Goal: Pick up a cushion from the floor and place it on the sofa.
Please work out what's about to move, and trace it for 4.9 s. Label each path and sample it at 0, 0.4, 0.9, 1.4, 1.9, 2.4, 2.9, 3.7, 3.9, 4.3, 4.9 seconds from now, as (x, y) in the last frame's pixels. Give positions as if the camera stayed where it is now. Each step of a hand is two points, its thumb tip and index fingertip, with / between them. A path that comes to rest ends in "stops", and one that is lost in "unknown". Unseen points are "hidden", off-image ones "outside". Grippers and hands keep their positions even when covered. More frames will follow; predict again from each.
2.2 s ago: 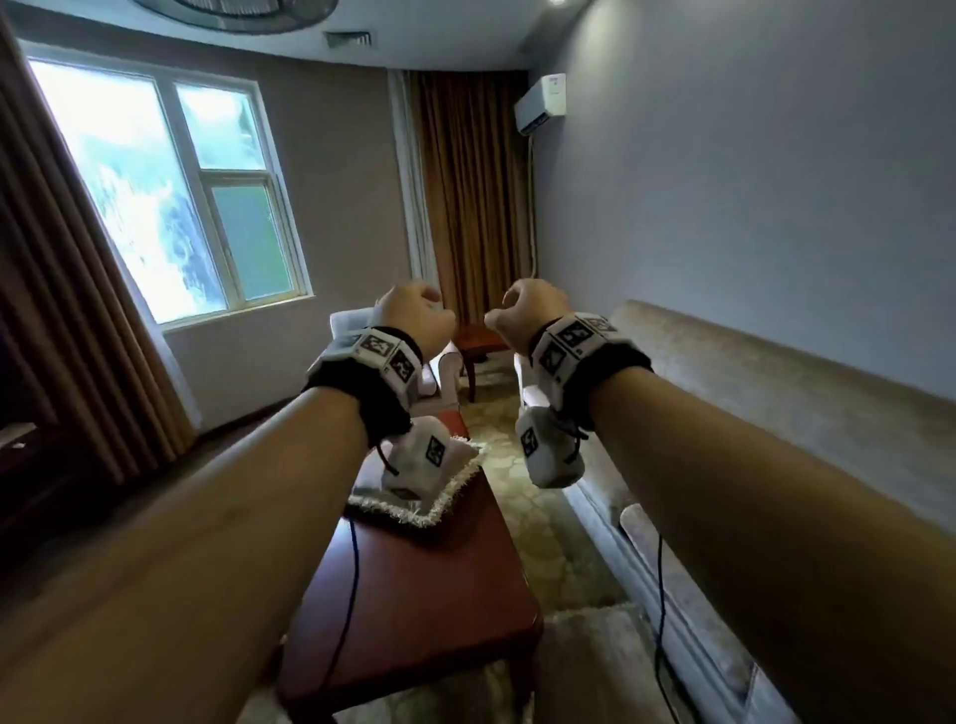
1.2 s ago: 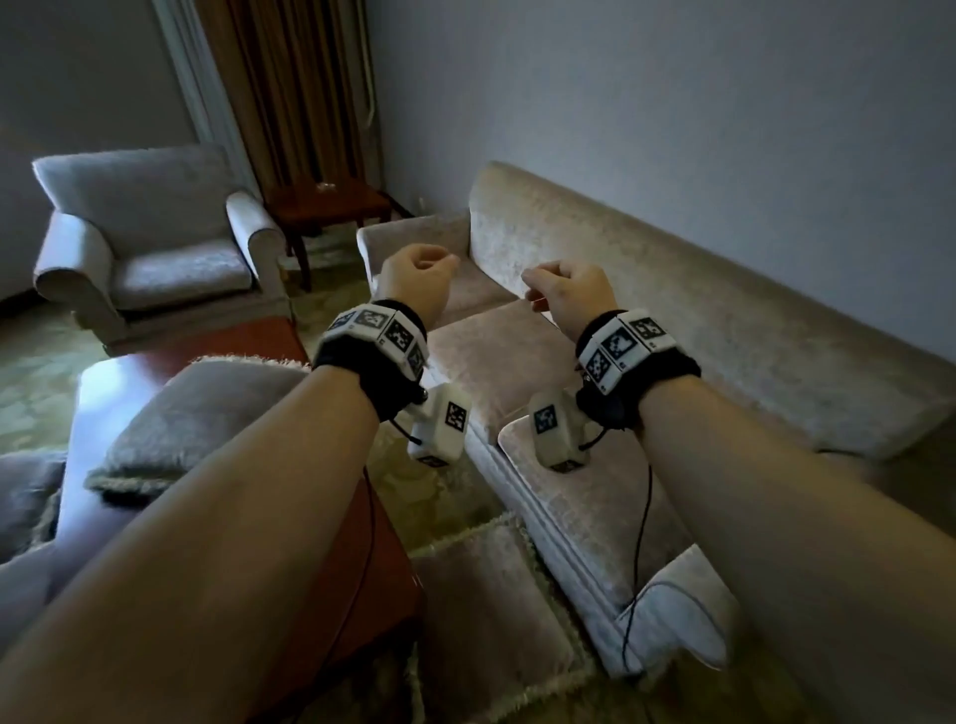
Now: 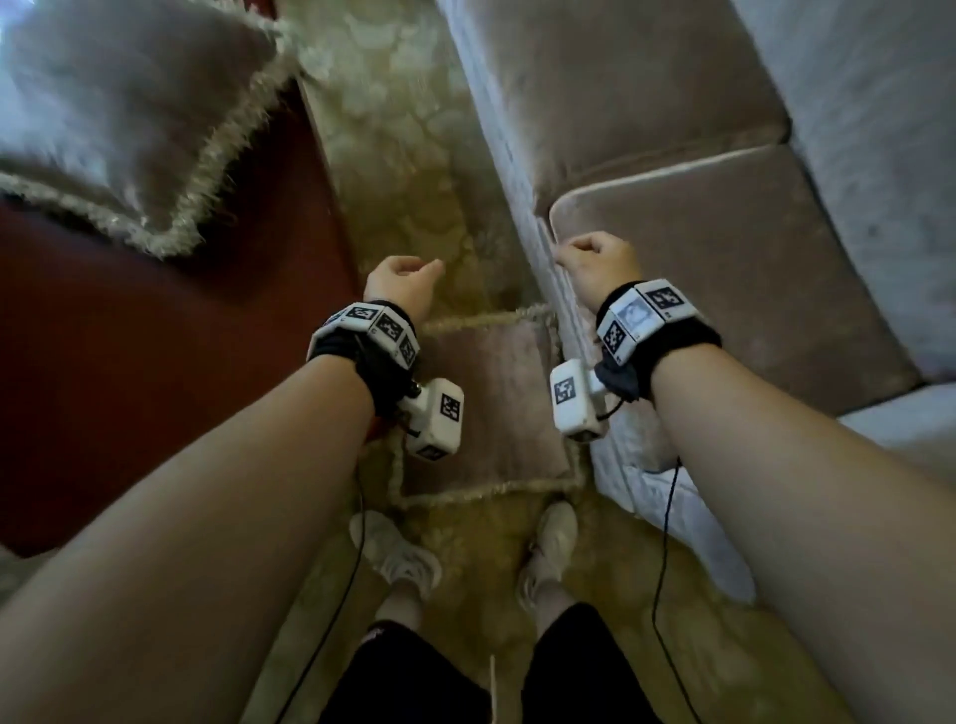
taupe velvet cushion with fringe: (485, 406) (485, 406) (485, 406) (485, 406) (479, 394) (497, 437) (508, 452) (495, 372) (400, 252) hidden hidden
left hand: (437, 255)/(425, 260) (454, 368)/(428, 369) (449, 402)/(418, 407) (445, 401)/(410, 414) (439, 400)/(410, 417) (443, 424)/(421, 443) (430, 448)/(404, 475) (296, 351)/(296, 374) unknown
right hand: (551, 247)/(554, 254) (535, 365)/(553, 359) (521, 391)/(551, 386) (507, 386)/(551, 386) (514, 392)/(552, 395) (544, 433)/(556, 434) (563, 440)/(579, 433) (688, 378)/(686, 375) (911, 210)/(878, 146) unknown

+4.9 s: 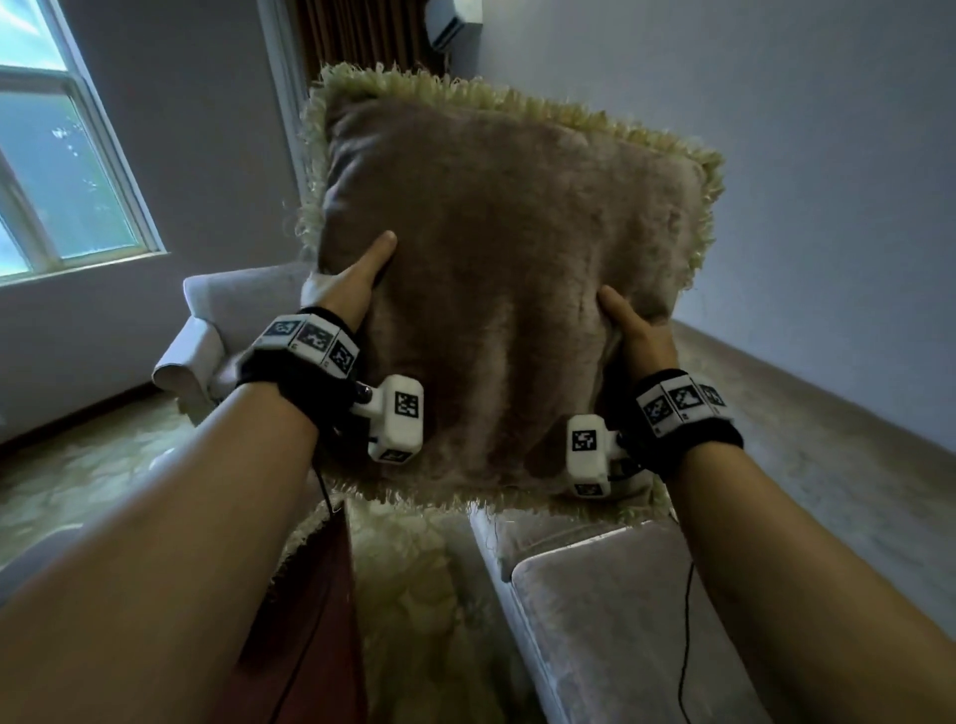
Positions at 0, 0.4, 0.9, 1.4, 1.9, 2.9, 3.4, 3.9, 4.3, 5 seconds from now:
taupe velvet cushion with fringe: (500, 294) (503, 274) (559, 265) (628, 274) (680, 284) (815, 407) (813, 458) (816, 509) (817, 520) (764, 451)
left hand: (399, 226)/(370, 259) (415, 225)/(408, 239) (489, 220)/(486, 230) (567, 232)/(564, 240) (659, 237)/(650, 246) (792, 349)/(784, 354) (797, 399)/(788, 399) (807, 440)/(793, 441) (800, 460)/(784, 447) (772, 358)/(764, 358)
right hand: (594, 287)/(614, 280) (580, 280)/(603, 282) (629, 262)/(637, 297) (696, 267)/(712, 309) (731, 298)/(739, 328) (856, 445)/(849, 495) (853, 515)/(819, 546) (860, 556)/(819, 613) (874, 566)/(841, 636) (834, 421)/(840, 456)

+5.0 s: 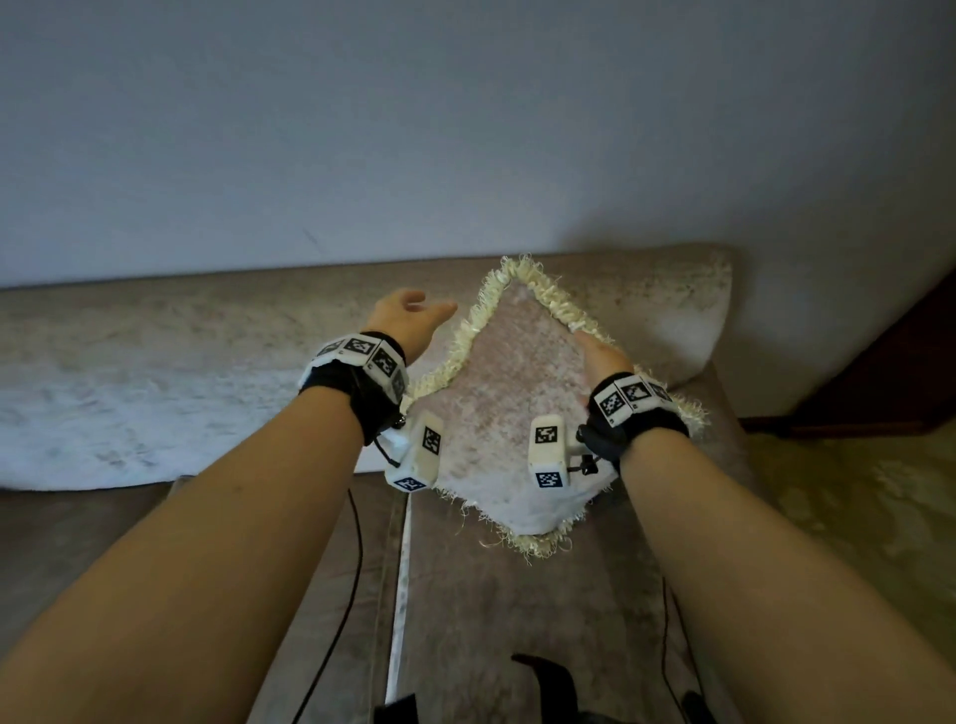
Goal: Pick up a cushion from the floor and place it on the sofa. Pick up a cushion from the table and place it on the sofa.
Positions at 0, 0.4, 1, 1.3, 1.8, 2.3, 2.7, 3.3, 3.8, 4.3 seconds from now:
taupe velvet cushion with fringe: (523, 406) (494, 413) stops
left hand: (454, 296)/(425, 294) (38, 301)/(52, 291) unknown
right hand: (569, 327)/(580, 352) (272, 301)/(309, 313) outside outside unknown

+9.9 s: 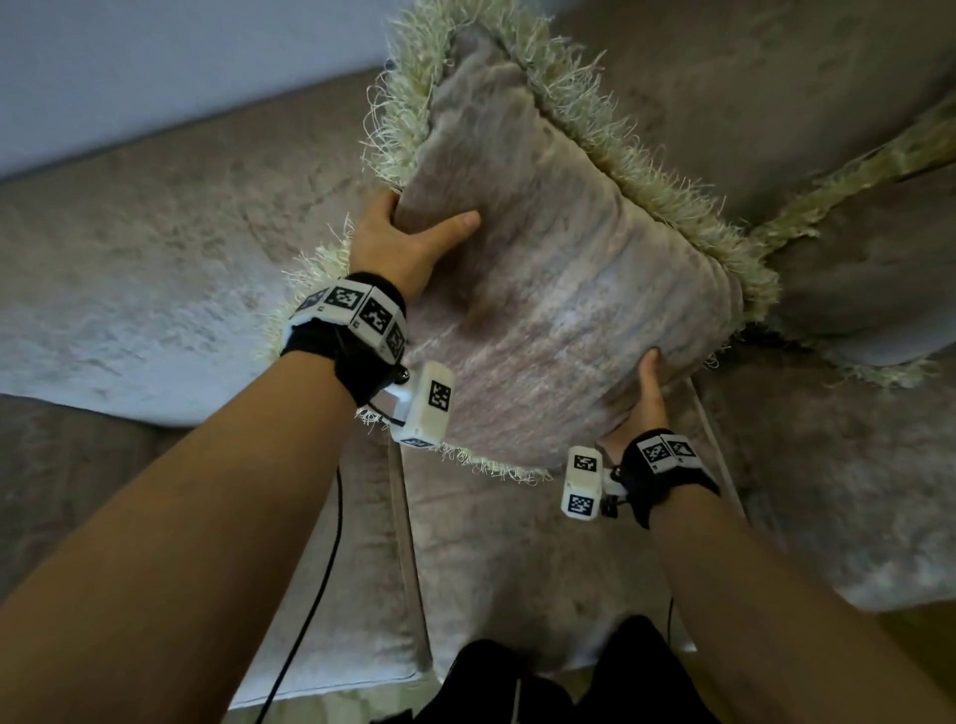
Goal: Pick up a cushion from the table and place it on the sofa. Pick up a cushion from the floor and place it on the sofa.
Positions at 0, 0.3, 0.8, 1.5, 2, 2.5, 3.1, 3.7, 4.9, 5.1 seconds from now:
taupe velvet cushion with shaggy fringe: (523, 276) (536, 298) (527, 305) (524, 342) (524, 342) (524, 342) hidden hidden hidden hidden
left hand: (474, 214)/(434, 204) (490, 259)/(443, 236) (508, 259)/(444, 229) (421, 130)/(389, 103) outside unknown
right hand: (633, 343)/(593, 375) (621, 358)/(597, 395) (600, 341)/(623, 360) (638, 135)/(631, 149) unknown

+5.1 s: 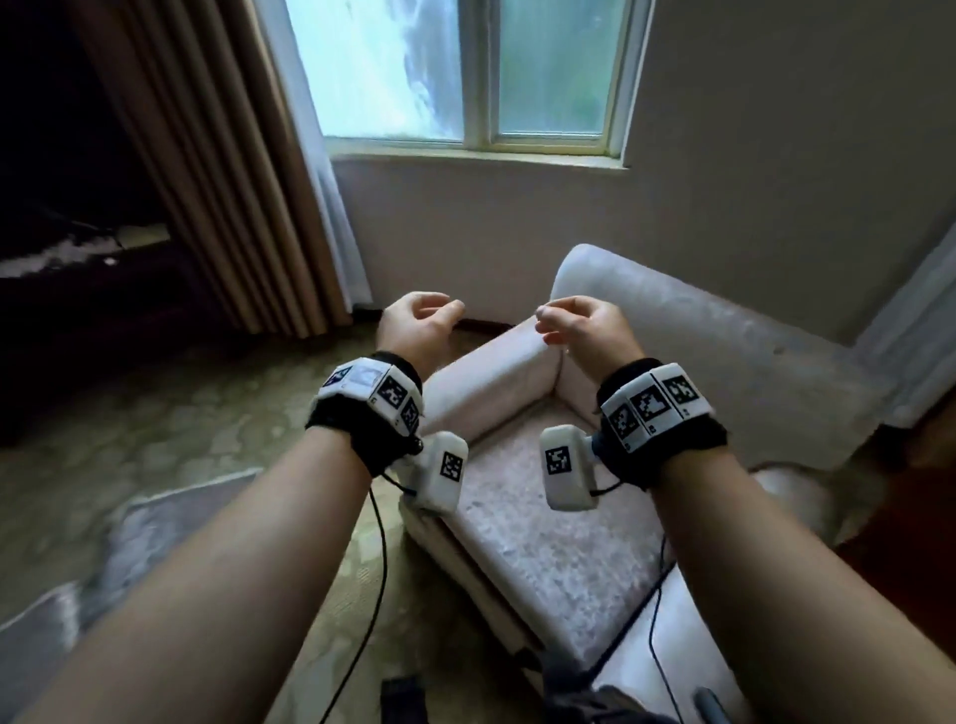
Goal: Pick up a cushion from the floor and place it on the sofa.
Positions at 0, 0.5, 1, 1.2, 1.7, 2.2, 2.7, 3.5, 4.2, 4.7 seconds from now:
pinkish velvet cushion with fringe: (179, 534) (179, 534) (179, 534) (179, 534) (179, 534) (179, 534) (179, 534) (179, 534) (177, 560) (183, 563)
left hand: (460, 302)/(456, 304) (192, 296)/(189, 299) (74, 274)/(74, 279) (44, 268)/(44, 274) outside outside outside (166, 540)/(199, 543) (188, 553)/(241, 558) (208, 559)/(254, 558)
right hand: (540, 311)/(541, 317) (245, 282)/(243, 282) (127, 257)/(128, 260) (93, 249)/(95, 249) outside outside outside (96, 535)/(91, 539) (125, 570)/(101, 574) (129, 571)/(101, 576)

